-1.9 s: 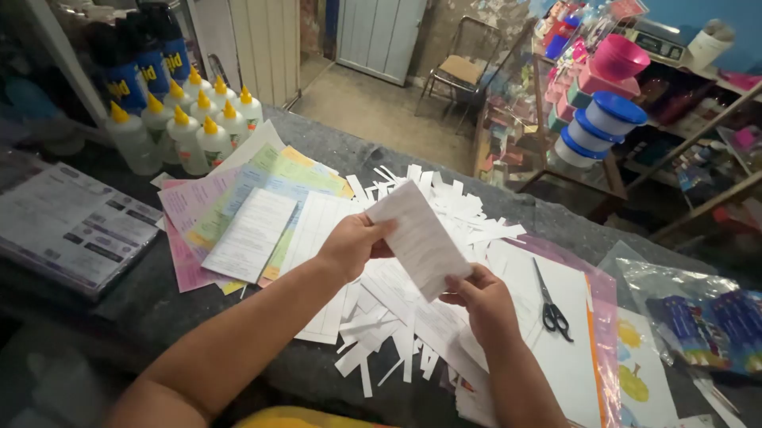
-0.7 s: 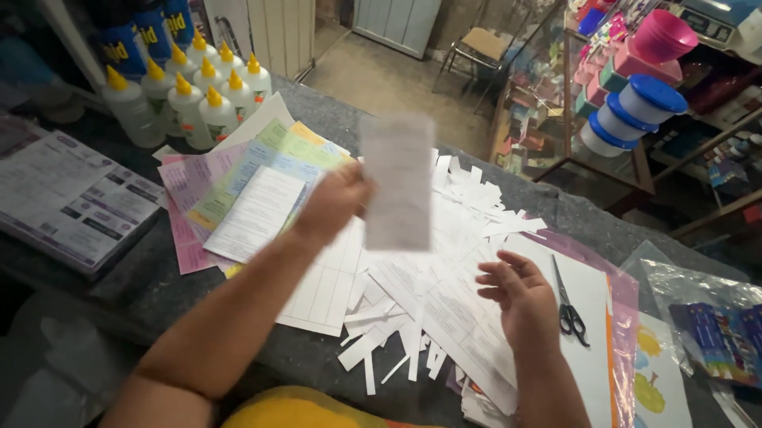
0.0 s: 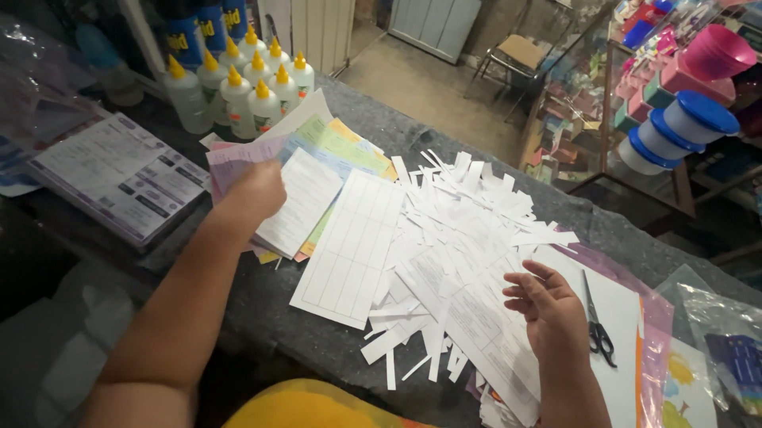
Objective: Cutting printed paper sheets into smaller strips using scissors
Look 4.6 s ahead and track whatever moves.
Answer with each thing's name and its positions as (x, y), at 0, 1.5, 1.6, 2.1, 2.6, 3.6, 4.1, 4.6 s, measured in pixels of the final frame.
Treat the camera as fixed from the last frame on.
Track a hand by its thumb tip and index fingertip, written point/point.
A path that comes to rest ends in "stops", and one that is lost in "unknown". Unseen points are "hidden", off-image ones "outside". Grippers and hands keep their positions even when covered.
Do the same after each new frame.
white printed grid sheet: (476, 323) (476, 323) (476, 323) (476, 323) (545, 329) (572, 320) (602, 299) (714, 258)
left hand: (274, 185)/(277, 181) (448, 323)/(448, 266) stops
right hand: (525, 276)/(524, 265) (556, 297)/(568, 286) (554, 307)/(574, 296) (568, 303)/(591, 320) (572, 298)/(588, 323) (630, 312)/(625, 307) (590, 321)/(599, 330) (704, 333)/(688, 286)

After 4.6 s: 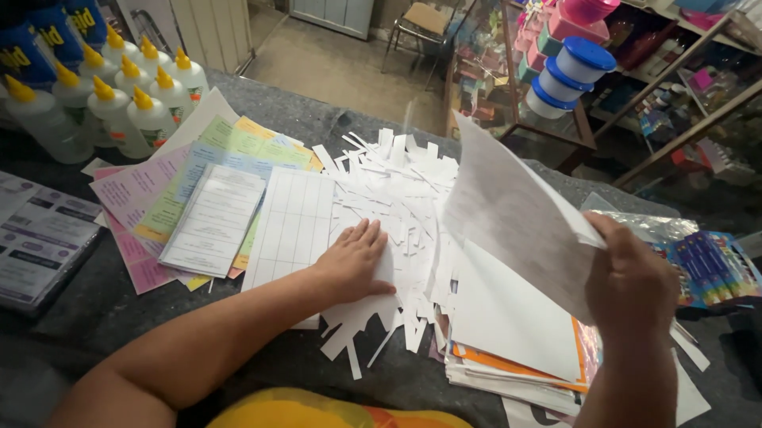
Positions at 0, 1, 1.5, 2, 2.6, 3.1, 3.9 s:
white printed grid sheet: (522, 216) (603, 240) (597, 230) (481, 222) (482, 223) (487, 210) (461, 221)
left hand: (396, 291)/(387, 232) (370, 242)/(379, 206) (365, 232)/(362, 210) (396, 208)/(394, 195) (398, 213)/(393, 187) (393, 209)/(390, 189) (386, 222)/(375, 210)
right hand: (609, 251)/(591, 214) (661, 289)/(670, 280) (645, 279)/(657, 294) (540, 245)/(545, 242) (520, 249)/(528, 247) (519, 247)/(526, 251) (510, 253)/(519, 244)

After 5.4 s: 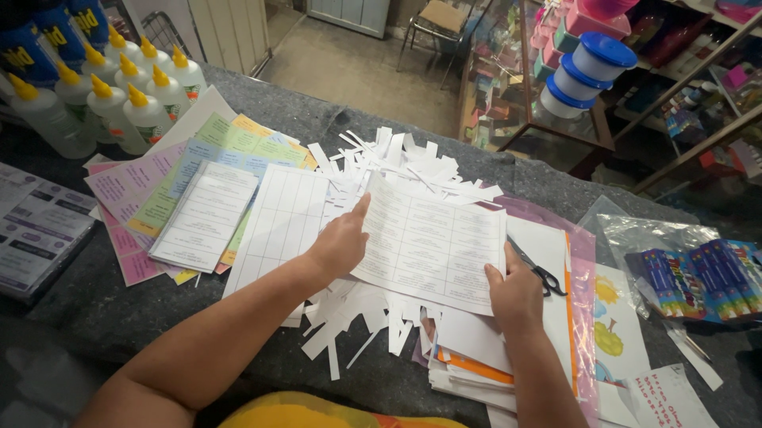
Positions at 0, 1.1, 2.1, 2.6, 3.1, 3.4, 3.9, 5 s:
white printed grid sheet: (431, 246) (445, 229) (415, 189) (408, 174) (399, 162) stops
black-handled scissors: (536, 270) hidden (537, 274) (532, 275) (518, 259) (493, 267) (491, 257) (490, 255)
left hand: (363, 237)/(366, 196) (388, 210)/(374, 209) (350, 182)/(354, 175) (341, 172)/(343, 162) (329, 164)/(331, 157) (324, 157)/(323, 148) stops
right hand: (491, 267)/(510, 248) (520, 255)/(524, 258) (546, 297)/(548, 284) (541, 296)/(534, 279) (516, 288)/(509, 259) (496, 298)/(484, 266) (491, 286)/(482, 260) (490, 283)/(483, 263)

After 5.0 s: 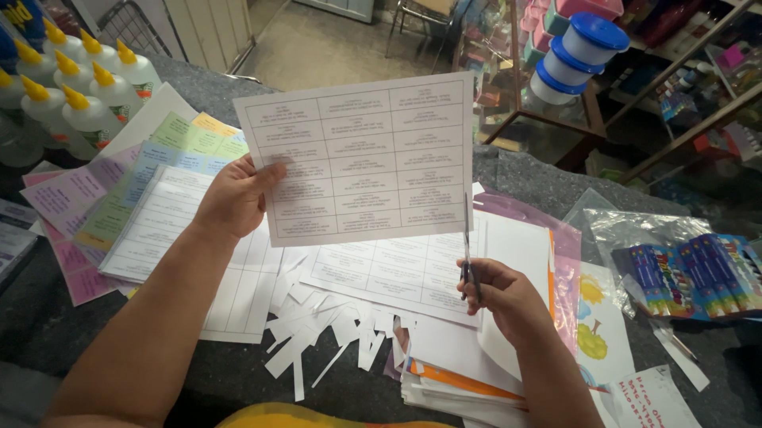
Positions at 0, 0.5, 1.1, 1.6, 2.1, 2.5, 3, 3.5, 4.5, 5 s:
white printed grid sheet: (361, 162) (361, 162) (364, 166) (365, 178) (370, 182) (370, 181) (370, 182) (378, 200) (380, 200) (384, 215)
black-handled scissors: (468, 259) (468, 259) (467, 259) (471, 254) (469, 246) (467, 246) (467, 246) (476, 235) stops
left hand: (284, 165)/(286, 153) (284, 163)/(285, 153) (287, 167)/(290, 155) (291, 173)/(294, 160) (297, 178)/(300, 163) (296, 176)/(301, 161) (295, 177)/(300, 161) (305, 185)/(310, 171) (307, 185)/(315, 169) (310, 194)/(318, 183)
right hand: (467, 289)/(462, 267) (465, 288)/(463, 268) (463, 289)/(459, 267) (476, 284)/(462, 270) (460, 279)/(457, 262) (460, 274)/(459, 260) (461, 276)/(460, 261) (464, 279)/(460, 250) (465, 271)/(464, 252) (466, 270)/(464, 244)

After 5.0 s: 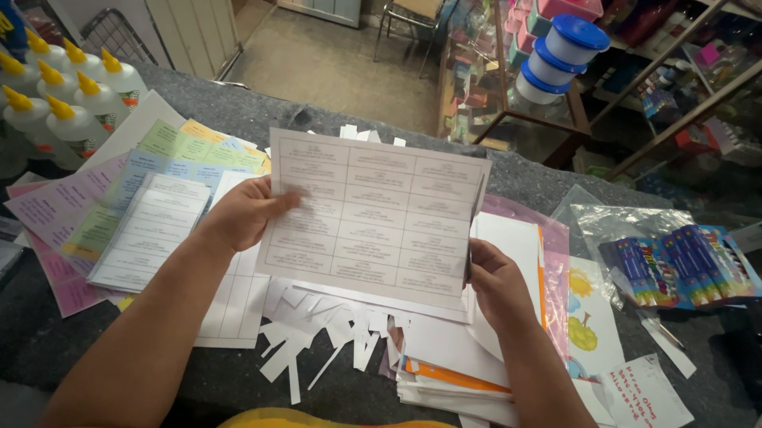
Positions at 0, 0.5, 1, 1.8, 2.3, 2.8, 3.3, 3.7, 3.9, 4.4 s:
white printed grid sheet: (375, 216) (376, 216) (376, 218) (378, 225) (377, 226) (377, 223) (375, 212) (383, 232) (376, 234) (394, 242)
black-handled scissors: (470, 232) (471, 232) (472, 231) (476, 231) (474, 231) (476, 231) (511, 233) (452, 168) (415, 157) (401, 153)
left hand: (301, 198)/(308, 187) (302, 198)/(310, 187) (302, 198)/(310, 187) (303, 203)/(312, 193) (304, 203)/(313, 193) (304, 203)/(311, 192) (306, 195)/(311, 190) (316, 202)/(316, 207) (318, 204)/(319, 210) (319, 217)/(329, 213)
right hand: (458, 268)/(455, 244) (458, 266)/(457, 243) (458, 262)/(457, 242) (460, 261)/(462, 241) (461, 258)/(462, 242) (464, 257)/(468, 242) (499, 249)/(511, 227) (442, 197)/(461, 150) (425, 197)/(430, 138) (414, 191)/(403, 144)

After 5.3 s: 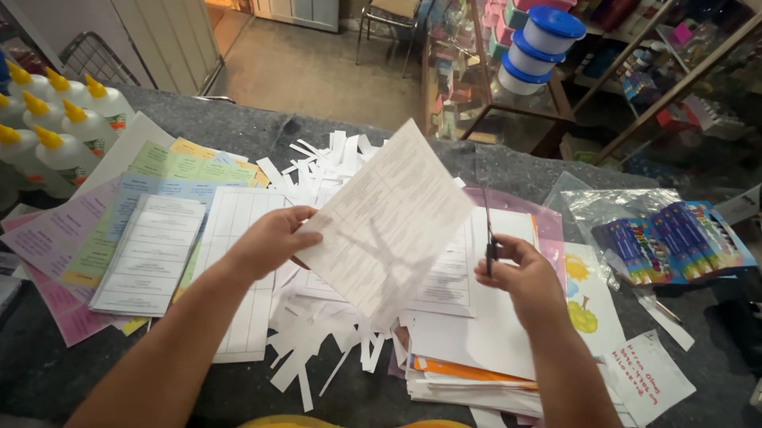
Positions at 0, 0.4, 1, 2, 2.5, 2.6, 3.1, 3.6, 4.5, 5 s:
white printed grid sheet: (383, 226) (364, 228) (366, 251) (372, 212) (372, 205) (369, 200) (361, 190) stops
black-handled scissors: (491, 240) (515, 264) (505, 280) (505, 279) (514, 284) (520, 285) (483, 283) (472, 269) stops
left hand: (320, 240)/(323, 223) (297, 219)/(299, 211) (294, 227)/(302, 220) (312, 222)/(316, 215) (306, 217)/(311, 208) (303, 215)/(309, 206) (286, 208)/(297, 199) (292, 206)/(300, 198) stops
right hand: (481, 268)/(495, 240) (515, 294)/(525, 272) (512, 275)/(514, 263) (512, 301)/(519, 291) (529, 313)/(527, 293) (533, 311)/(527, 295) (490, 318)/(475, 286) (482, 305)/(467, 279) (482, 303)/(468, 279) (476, 299)/(469, 277)

